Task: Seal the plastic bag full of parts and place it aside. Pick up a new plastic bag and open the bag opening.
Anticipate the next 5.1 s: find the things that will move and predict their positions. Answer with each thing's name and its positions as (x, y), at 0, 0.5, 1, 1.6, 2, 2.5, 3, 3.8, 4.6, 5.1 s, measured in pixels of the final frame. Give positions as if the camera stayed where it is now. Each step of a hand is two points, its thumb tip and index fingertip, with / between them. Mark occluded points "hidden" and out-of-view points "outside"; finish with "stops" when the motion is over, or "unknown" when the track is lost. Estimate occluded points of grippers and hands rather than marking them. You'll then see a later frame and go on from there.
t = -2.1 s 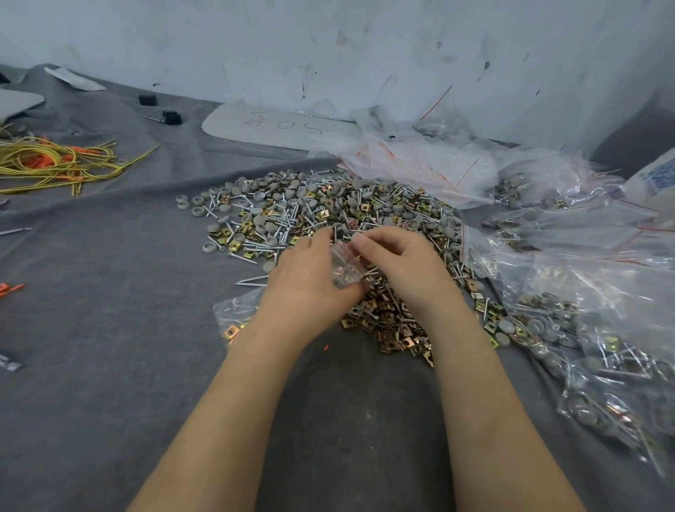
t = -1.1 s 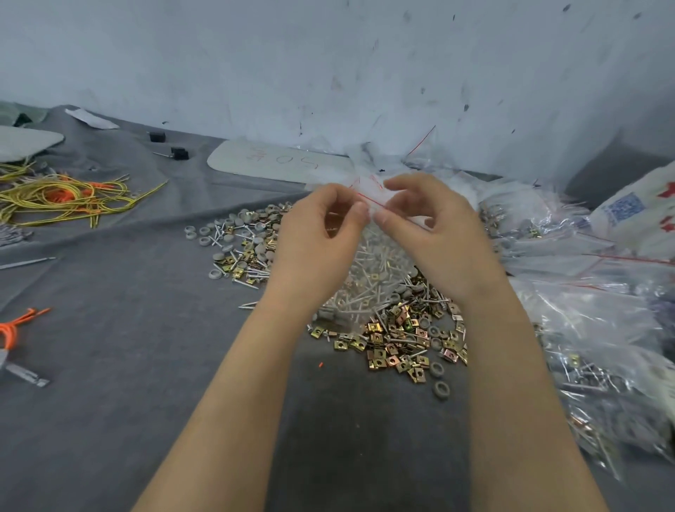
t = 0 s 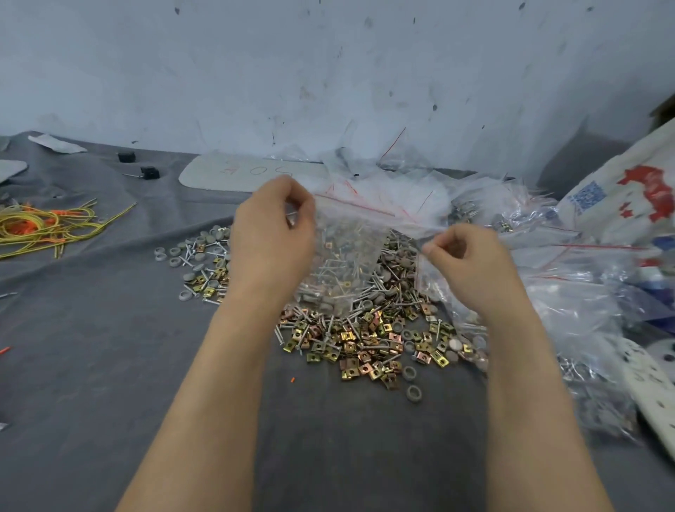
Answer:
clear zip bag full of screws and washers: (340, 253) (475, 183) (507, 210) (490, 209) (490, 209) (490, 209) (490, 209) (490, 209) hidden hidden
clear zip bag with red seal line: hidden hidden hidden (390, 198) (387, 198) (377, 160) (290, 242) (281, 255) (263, 262) (268, 266)
left hand: (304, 196)/(309, 206) (482, 143)/(462, 128) (497, 206)/(509, 225) (378, 192)/(382, 192) (376, 193)/(379, 193) (371, 139)/(376, 153) (278, 256)/(291, 259) (285, 267)/(299, 274) (297, 274)/(313, 276) (302, 278)/(313, 285)
right hand: (421, 244)/(426, 252) (479, 179)/(479, 186) (528, 209)/(545, 193) (394, 228)/(390, 217) (392, 222)/(390, 225) (388, 163)/(377, 159) (298, 276)/(284, 264) (308, 275)/(298, 269) (304, 267)/(298, 267) (312, 269)/(294, 274)

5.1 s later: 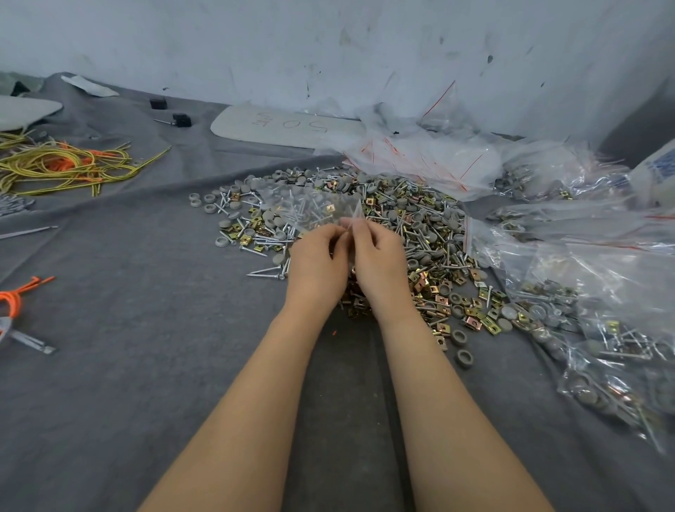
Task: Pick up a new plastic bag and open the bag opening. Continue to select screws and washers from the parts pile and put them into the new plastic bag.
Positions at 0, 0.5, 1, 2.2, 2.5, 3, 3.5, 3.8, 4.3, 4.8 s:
clear zip bag with red seal line: (311, 211) (321, 181) (269, 277) (260, 301) (260, 300) (264, 293) stops
left hand: (344, 229)/(356, 239) (339, 211)/(334, 221) (402, 288)/(358, 198) (376, 283)/(336, 230) (378, 284)/(334, 225) (381, 282)/(340, 221) stops
right hand: (356, 220)/(336, 225) (374, 216)/(364, 211) (338, 245)/(333, 264) (409, 246)/(415, 242) (414, 255)/(412, 250) (404, 222)/(405, 218) (397, 255)/(400, 257) (407, 249)/(409, 246) (421, 224)/(414, 230) (400, 249)/(405, 252)

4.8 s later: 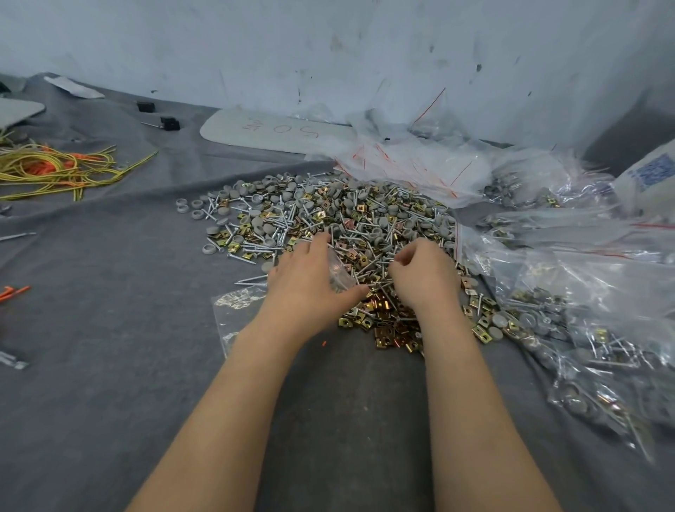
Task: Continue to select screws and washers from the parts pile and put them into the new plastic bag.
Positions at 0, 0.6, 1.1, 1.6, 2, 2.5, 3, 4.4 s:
clear zip bag with red seal line: (251, 303) (250, 302) (248, 303) (249, 303) (248, 304) (247, 305) (247, 306) (306, 274)
left hand: (369, 286)/(327, 226) (366, 281)/(323, 223) (365, 281)/(320, 223) (367, 279)/(322, 222) (366, 278)/(321, 221) (365, 280)/(321, 223) (367, 283)/(321, 225) (352, 206)/(318, 186)
right hand: (391, 257)/(396, 260) (370, 254)/(361, 238) (375, 252)/(376, 248) (379, 236)/(366, 233) (380, 258)/(375, 249) (387, 259)/(386, 248) (383, 265)/(383, 253) (366, 261)/(365, 258)

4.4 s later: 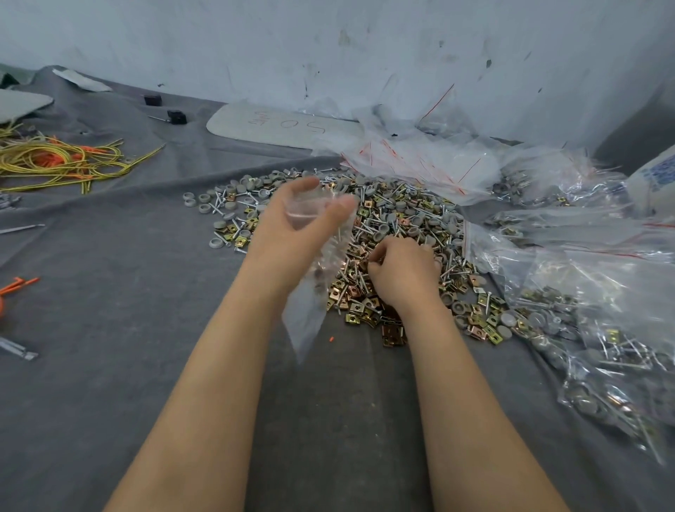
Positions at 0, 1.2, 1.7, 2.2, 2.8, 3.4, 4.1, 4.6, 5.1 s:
clear zip bag with red seal line: (314, 269) (302, 247) (300, 246) (300, 247) (276, 213) (253, 286) (251, 290) (252, 290) (240, 291)
left hand: (363, 201)/(327, 181) (245, 161)/(291, 165) (247, 161)/(293, 164) (249, 161)/(293, 166) (259, 137)/(252, 140) (370, 260)/(335, 199) (370, 262)/(333, 206) (371, 265)/(334, 208) (354, 249)/(313, 200)
right hand: (374, 258)/(372, 255) (374, 265)/(372, 263) (377, 264)/(371, 251) (389, 236)/(384, 238) (395, 226)/(390, 224) (387, 212)/(377, 210) (395, 245)/(391, 238) (376, 227)/(380, 223) (375, 260)/(373, 260)

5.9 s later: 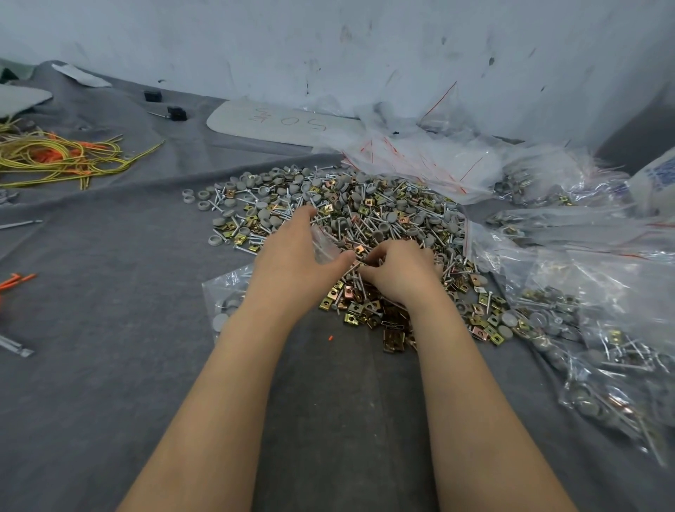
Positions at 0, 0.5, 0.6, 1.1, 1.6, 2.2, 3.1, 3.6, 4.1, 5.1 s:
clear zip bag with red seal line: (238, 289) (238, 289) (238, 289) (236, 290) (236, 291) (235, 291) (234, 291) (238, 294) (242, 298) (264, 305)
small screw with brass clip: hidden hidden hidden hidden hidden hidden (375, 236) (370, 236) (345, 236) (374, 231)
left hand: (357, 250)/(316, 201) (356, 250)/(314, 202) (356, 250)/(314, 203) (353, 247)/(312, 202) (353, 247)/(310, 204) (352, 250)/(312, 204) (352, 248)/(309, 203) (356, 256)/(314, 210) (357, 258)/(319, 216) (375, 231)/(374, 221)
right hand: (357, 263)/(367, 257) (370, 255)/(374, 253) (373, 249)/(375, 247) (358, 246)/(358, 238) (380, 231)/(375, 232) (370, 213)/(352, 211) (368, 236)/(372, 231) (367, 237)/(370, 235) (342, 244)/(341, 232) (376, 225)/(372, 229)

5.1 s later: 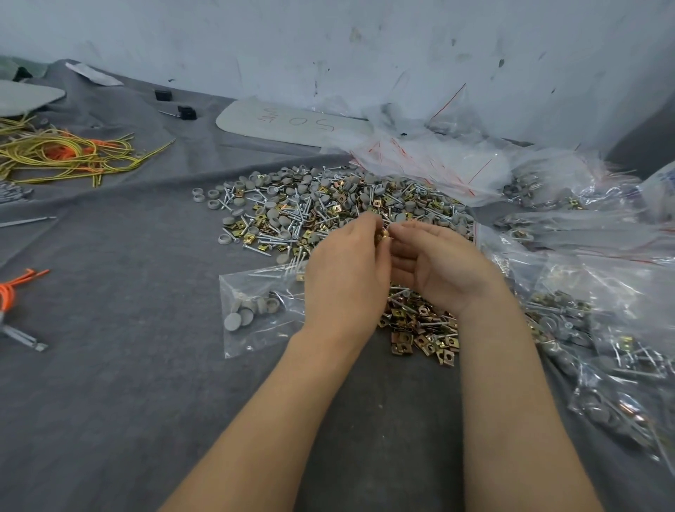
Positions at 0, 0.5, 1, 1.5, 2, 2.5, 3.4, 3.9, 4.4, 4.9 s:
clear zip bag with red seal line: (276, 306) (276, 306) (276, 306) (276, 306) (276, 306) (276, 306) (276, 306) (257, 295) stops
small screw with brass clip: (384, 232) (380, 214) (377, 217) (377, 214) (379, 213) (375, 215) (368, 231) (395, 236) hidden hidden
left hand: (385, 233)/(384, 222) (381, 219)/(380, 199) (377, 223)/(380, 207) (377, 219)/(378, 205) (375, 214)/(379, 203) (367, 217)/(371, 204) (378, 235)/(371, 219) (378, 296)/(338, 218) (374, 265)/(337, 231) (372, 267)/(330, 219)
right hand: (386, 227)/(382, 230) (381, 210)/(358, 210) (382, 218)/(371, 217) (382, 221)/(363, 218) (388, 217)/(366, 213) (382, 220)/(356, 217) (370, 235)/(365, 239) (399, 235)/(394, 229) (396, 227)/(390, 234) (387, 257)/(388, 259)

